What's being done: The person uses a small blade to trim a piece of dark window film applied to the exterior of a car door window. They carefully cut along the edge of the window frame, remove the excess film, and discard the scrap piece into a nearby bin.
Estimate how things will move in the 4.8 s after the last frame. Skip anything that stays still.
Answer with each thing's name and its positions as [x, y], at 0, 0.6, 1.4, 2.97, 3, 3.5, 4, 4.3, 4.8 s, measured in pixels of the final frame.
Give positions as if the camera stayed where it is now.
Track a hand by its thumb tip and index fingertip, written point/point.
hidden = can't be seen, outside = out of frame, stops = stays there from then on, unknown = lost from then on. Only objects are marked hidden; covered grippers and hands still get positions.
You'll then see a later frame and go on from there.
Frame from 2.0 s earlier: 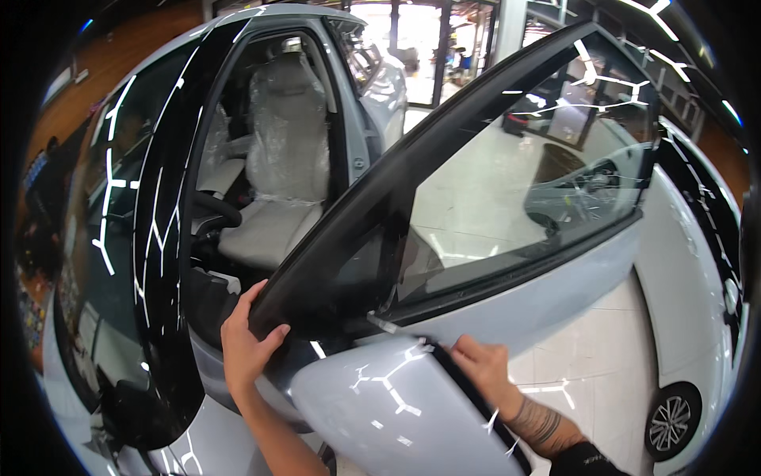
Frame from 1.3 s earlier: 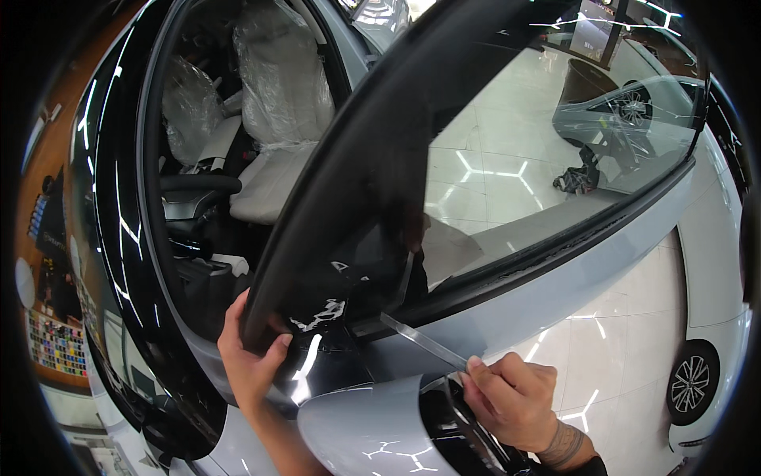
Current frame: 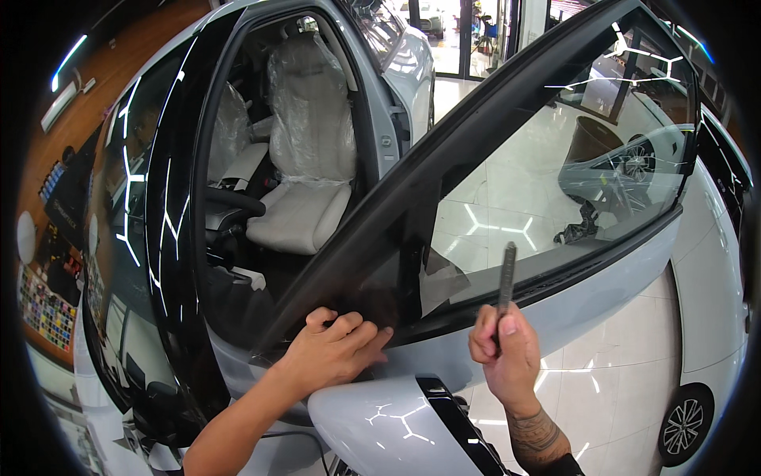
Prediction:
slim metal utility knife: [507, 283] [499, 270] [454, 254] hidden hidden hidden hidden hidden hidden
left hand: [376, 357]/[383, 333] [331, 323]/[291, 282] [341, 325]/[280, 249] [318, 321]/[282, 278] [317, 323]/[280, 280] [327, 324]/[291, 281] stops
right hand: [513, 312]/[485, 342] [430, 296]/[457, 264] [514, 259]/[477, 237] [355, 318]/[353, 306] [349, 317]/[349, 308] [377, 279]/[372, 267] [388, 253]/[389, 236] [340, 232]/[346, 214] [316, 194]/[325, 177]

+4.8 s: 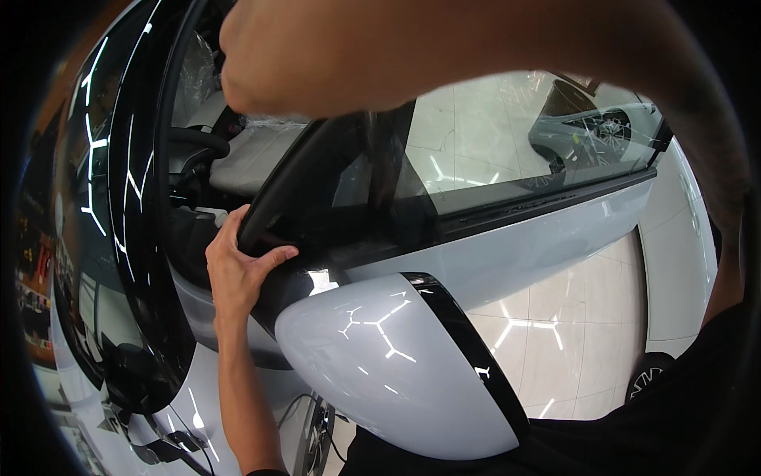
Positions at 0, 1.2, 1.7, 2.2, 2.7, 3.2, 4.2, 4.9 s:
slim metal utility knife: hidden [438, 13] [430, 157] [497, 244] [509, 286] [481, 253] [362, 137] [294, 176]
dark film scrap strip: [414, 196] [414, 196] [407, 181] [439, 241] [455, 287] hidden hidden hidden
left hand: [295, 252]/[260, 212] [304, 262]/[246, 183] [366, 186]/[317, 103] [376, 212]/[330, 91] [333, 249]/[278, 158] [329, 260]/[263, 173] [276, 254]/[251, 203] [273, 234]/[245, 199]
right hand: [294, 97]/[303, 84] [498, 39]/[500, 40] [406, 182]/[422, 198] [455, 249]/[470, 263] [459, 307]/[461, 304] [497, 342]/[503, 346] [402, 109]/[367, 83] [301, 150]/[280, 161]

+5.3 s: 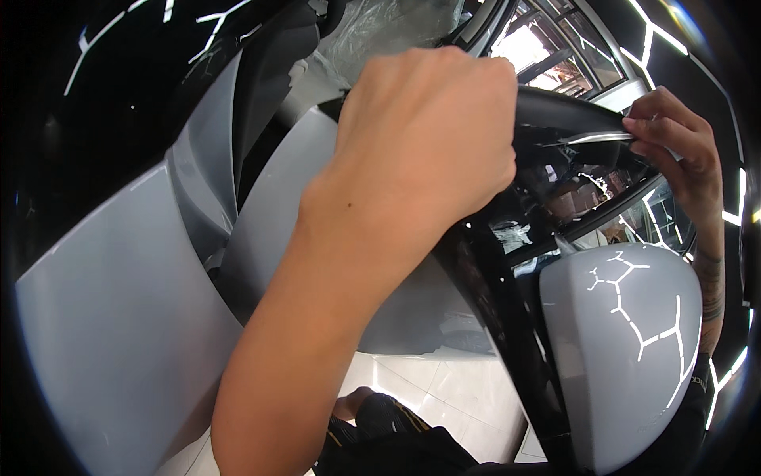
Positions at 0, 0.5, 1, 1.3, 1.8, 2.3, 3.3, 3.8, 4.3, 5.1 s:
slim metal utility knife: [601, 138] [585, 146] [573, 148] [569, 149] [566, 151] [567, 156] [580, 153] [583, 156] [599, 161] [623, 164]
left hand: [476, 131]/[468, 111] [518, 156]/[486, 107] [479, 151]/[455, 115] [486, 155]/[465, 118] [483, 158]/[460, 99] [488, 168]/[465, 97] [478, 164]/[452, 95] [477, 160]/[455, 92] [481, 159]/[453, 81] [477, 164]/[450, 84]
right hand: [636, 143]/[631, 132] [626, 153]/[615, 134] [620, 152]/[605, 135] [614, 147]/[605, 134] [614, 147]/[605, 140] [609, 153]/[611, 146] [615, 156]/[617, 149] [618, 166]/[622, 155] [625, 172]/[628, 160] [643, 179]/[646, 166]

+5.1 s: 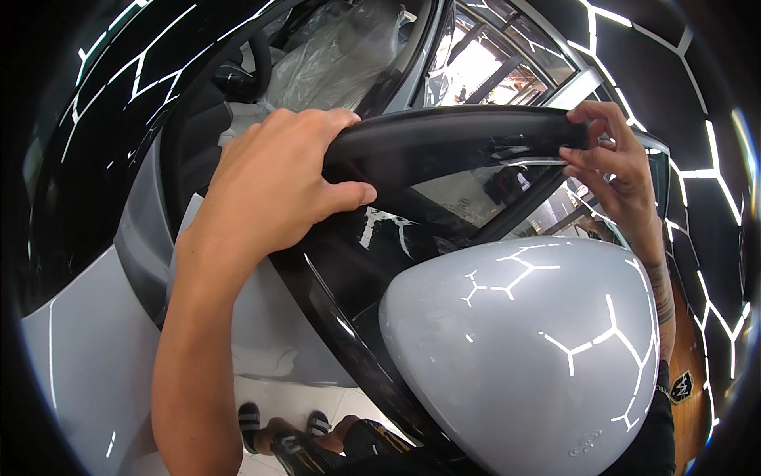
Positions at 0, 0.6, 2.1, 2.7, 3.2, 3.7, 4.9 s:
slim metal utility knife: [537, 162] [547, 164] [516, 168] [571, 209] [604, 239] [549, 327] [539, 431]
left hand: [361, 197]/[336, 129] [331, 206]/[318, 135] [270, 212]/[261, 151] [278, 210]/[271, 151] [432, 180]/[461, 155] [399, 182]/[414, 173] [370, 100]/[368, 102]
right hand: [566, 171]/[563, 156] [572, 175]/[569, 160] [552, 180]/[556, 176] [567, 156]/[569, 163] [607, 272]/[596, 273] [549, 343]/[537, 342] [528, 450]/[524, 445]

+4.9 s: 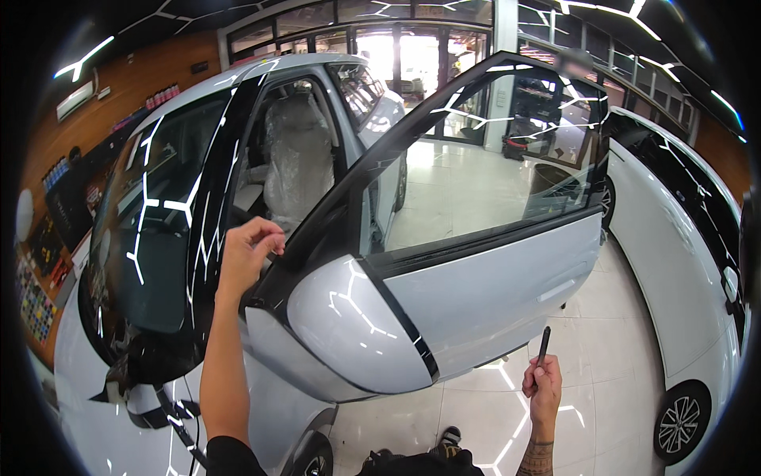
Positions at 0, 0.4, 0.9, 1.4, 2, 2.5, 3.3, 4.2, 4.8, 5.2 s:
slim metal utility knife: [543, 347] [548, 309] [545, 301] [564, 271] [579, 264] [581, 276] [594, 321] [604, 324] [604, 255] [577, 219]
triangular dark window film piece: [327, 240] [327, 240] [327, 240] [327, 240] [327, 240] [327, 240] [332, 235] [344, 188] [523, 149] [475, 175]
left hand: [279, 237]/[279, 237] [216, 119]/[213, 121] [252, 386]/[249, 370] [301, 262]/[303, 253] [295, 299]/[298, 282] [285, 276]/[279, 257] [330, 225]/[337, 172] [323, 174]/[314, 179] [501, 134]/[498, 139] [457, 194]/[455, 203]
right hand: [539, 368]/[534, 364] [545, 329]/[538, 326] [544, 318]/[540, 322] [558, 287]/[555, 293] [571, 285]/[568, 288] [574, 296]/[570, 300] [588, 332]/[584, 343] [598, 334]/[592, 343] [601, 263]/[597, 271] [585, 230]/[580, 229]

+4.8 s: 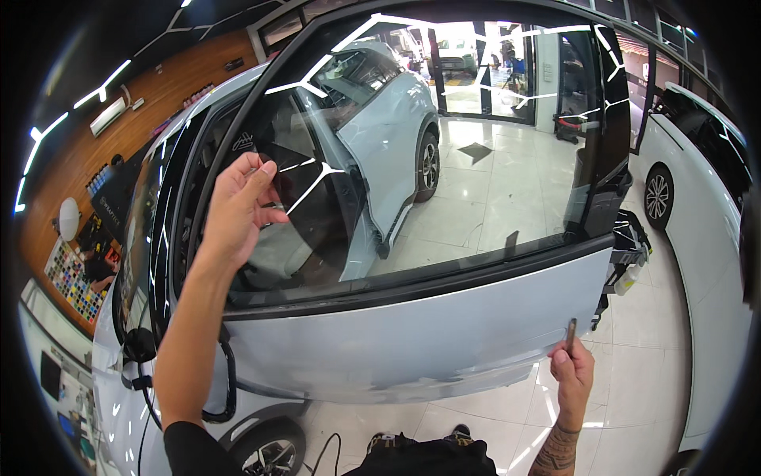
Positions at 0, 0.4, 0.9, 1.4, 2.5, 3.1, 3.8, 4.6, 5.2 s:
slim metal utility knife: [571, 337] [506, 275] [418, 202] [297, 140] [319, 192] [309, 206] [326, 212] [296, 165] [307, 155]
triangular dark window film piece: [297, 178] [307, 209] [286, 223] [302, 215] [296, 217] stops
left hand: [265, 164]/[266, 172] [280, 239]/[287, 247] [288, 241]/[227, 266] [307, 235]/[290, 215] [305, 240]/[280, 195] [303, 240]/[280, 196] [300, 240]/[279, 191] [311, 245]/[284, 197] [309, 245]/[280, 194]
right hand: [557, 353]/[549, 361] [515, 300]/[508, 295] [436, 239]/[425, 212] [304, 189]/[319, 148] [336, 213]/[337, 206] [334, 228]/[331, 219] [352, 231]/[350, 223] [309, 146]/[306, 140] [322, 131]/[321, 128]

